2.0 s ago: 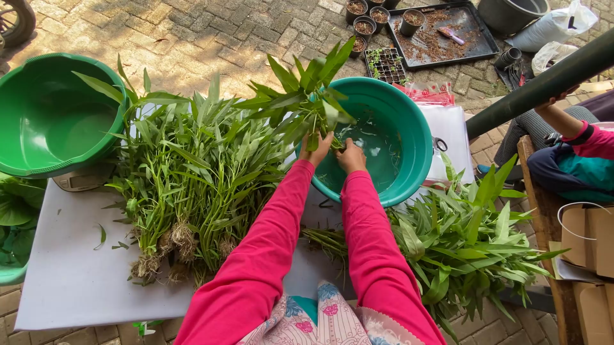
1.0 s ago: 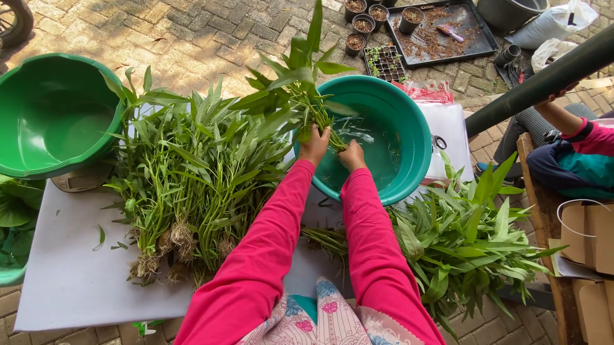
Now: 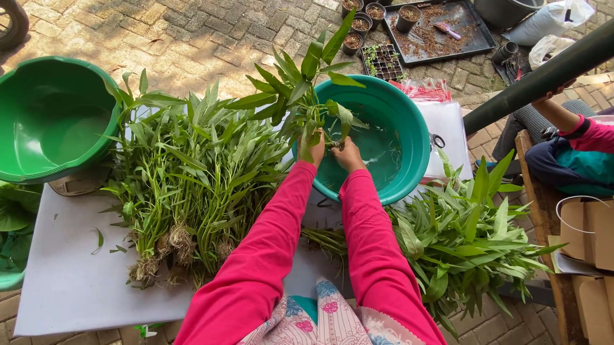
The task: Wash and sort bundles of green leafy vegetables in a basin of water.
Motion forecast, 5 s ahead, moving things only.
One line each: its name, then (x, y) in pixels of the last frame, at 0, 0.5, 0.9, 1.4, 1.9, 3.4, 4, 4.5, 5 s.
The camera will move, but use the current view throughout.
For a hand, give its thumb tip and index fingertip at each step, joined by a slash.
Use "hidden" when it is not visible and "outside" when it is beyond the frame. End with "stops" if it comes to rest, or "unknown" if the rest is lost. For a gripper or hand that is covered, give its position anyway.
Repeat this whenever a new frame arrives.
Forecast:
bundle of water spinach: (305, 99) (306, 101) (292, 98) (271, 112) (276, 106) (261, 123) (276, 138) (271, 141) (376, 168)
left hand: (321, 130)/(319, 133) (323, 131)/(320, 130) (321, 128)/(316, 127) (313, 124)/(307, 121) (321, 133)/(317, 133) (323, 154)/(317, 143) (333, 161)/(323, 153) (331, 166)/(322, 160) (328, 226)/(335, 215)
right hand: (332, 148)/(340, 141) (327, 153)/(330, 136) (326, 150)/(337, 152) (347, 148)/(352, 142) (346, 130)/(342, 143) (341, 170)/(355, 152) (342, 181)/(350, 190) (341, 178)/(344, 185) (391, 173)/(390, 173)

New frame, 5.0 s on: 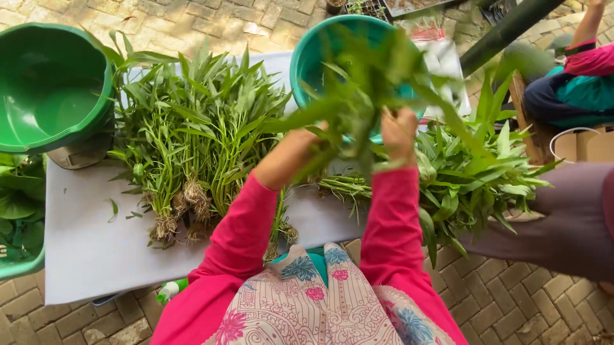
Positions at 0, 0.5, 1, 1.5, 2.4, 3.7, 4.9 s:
bundle of water spinach: (369, 96) (420, 178) (447, 179) (425, 181) stops
bundle of water spinach: hidden hidden (243, 156) (243, 156) (219, 146) (213, 75) (277, 50)
left hand: (328, 156)/(334, 143) (346, 190)/(350, 184) (362, 203)/(365, 159) (214, 190)/(206, 181) (218, 185)/(212, 175) (272, 123)/(271, 112) (312, 83)/(307, 85)
right hand: (384, 109)/(383, 110) (489, 92)/(483, 83) (380, 95)/(394, 67) (317, 123)/(318, 128) (226, 163)/(237, 172) (299, 80)/(285, 58) (337, 98)/(331, 98)

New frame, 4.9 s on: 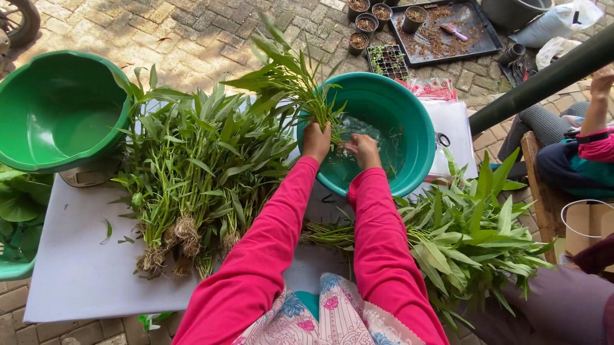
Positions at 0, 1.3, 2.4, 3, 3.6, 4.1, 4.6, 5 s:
bundle of water spinach: (299, 88) (305, 96) (297, 98) (298, 100) (316, 92) (320, 87) (324, 92) (319, 90)
left hand: (330, 122)/(325, 123) (343, 128)/(330, 127) (338, 126)/(324, 126) (337, 125)/(326, 122) (334, 131)/(327, 118) (333, 136)/(329, 122) (328, 139)/(323, 123) (328, 139)/(321, 124)
right hand: (353, 135)/(348, 135) (342, 145)/(350, 144) (342, 141)/(347, 139) (357, 139)/(357, 143) (341, 146)/(345, 141) stops

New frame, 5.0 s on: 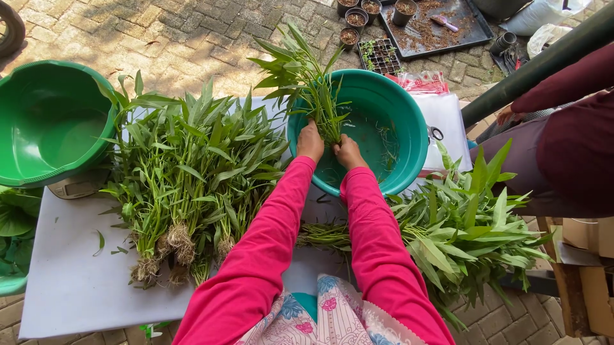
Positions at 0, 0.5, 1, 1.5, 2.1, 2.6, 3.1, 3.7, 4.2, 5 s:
bundle of water spinach: (311, 88) (309, 89) (311, 89) (313, 88) (303, 94) (306, 84) (306, 86) (302, 88) (279, 93) (330, 76)
left hand: (321, 138)/(314, 122) (314, 133)/(312, 120) (317, 134)/(314, 120) (322, 135)/(314, 118) (341, 128)/(324, 124) (323, 125)/(319, 117) (325, 128)/(321, 118) (328, 127)/(322, 127) (316, 117)/(311, 114) (355, 129)/(348, 115)
right hand: (335, 145)/(341, 140) (348, 141)/(343, 138) (351, 130)/(345, 132) (336, 148)/(340, 140) (341, 144)/(342, 132) (348, 133)/(348, 142) (353, 128)/(347, 133) (336, 141)/(337, 135) (358, 138)/(359, 140) (351, 117)/(353, 125)

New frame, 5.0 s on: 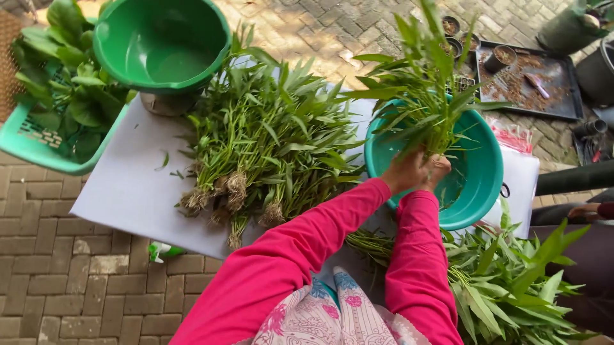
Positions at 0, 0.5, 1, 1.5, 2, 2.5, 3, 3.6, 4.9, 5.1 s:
bundle of water spinach: (427, 101) (434, 113) (447, 171) (456, 303) (454, 293) (441, 293) (439, 292) (452, 288) (422, 289) (422, 289)
left hand: (438, 157)/(434, 142) (432, 163)/(434, 143) (413, 215)/(423, 195) (363, 293)/(391, 285) (366, 289)/(399, 247) (358, 251)/(387, 241) (349, 280)/(382, 235) (341, 274)/(366, 240) (198, 167)/(195, 161) (194, 165)/(196, 169)
right hand: (423, 145)/(421, 153) (432, 154)/(435, 164) (394, 231)/(418, 208) (411, 302)/(409, 296) (401, 290)/(408, 281) outside/(397, 325) (348, 322)/(360, 305) (373, 278)/(390, 276) (328, 271)/(333, 287) (333, 276)/(339, 292)

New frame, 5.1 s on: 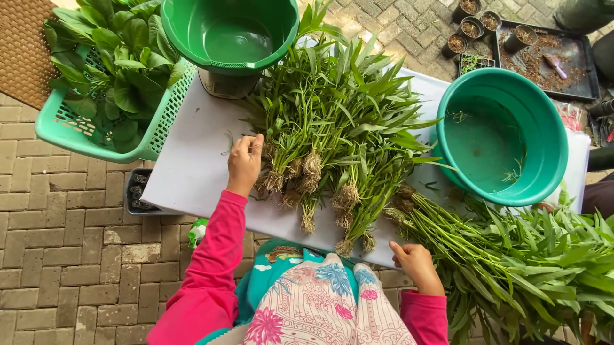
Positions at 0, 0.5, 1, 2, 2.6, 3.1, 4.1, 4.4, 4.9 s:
bundle of water spinach: (475, 254) (475, 254) (475, 254) (475, 254) (493, 263) (488, 257) (511, 256) stops
bundle of water spinach: (365, 151) (365, 151) (365, 151) (365, 151) (365, 151) (365, 151) (365, 151) (365, 151) (333, 151)
left hand: (259, 137)/(255, 142) (291, 157)/(275, 149) (287, 127)/(266, 116) (345, 141)/(337, 117) (424, 228)/(463, 215) (442, 220)/(467, 215) (407, 230)/(441, 206) (346, 183)/(324, 170) (325, 177)/(319, 165)
right hand: (391, 244)/(396, 259) (395, 246)/(401, 257) (389, 226)/(385, 222) (430, 286)/(424, 281) (486, 308)/(477, 297) (466, 308)/(463, 301) (494, 261)/(498, 239) (527, 229)/(521, 204) (379, 179)/(370, 182)

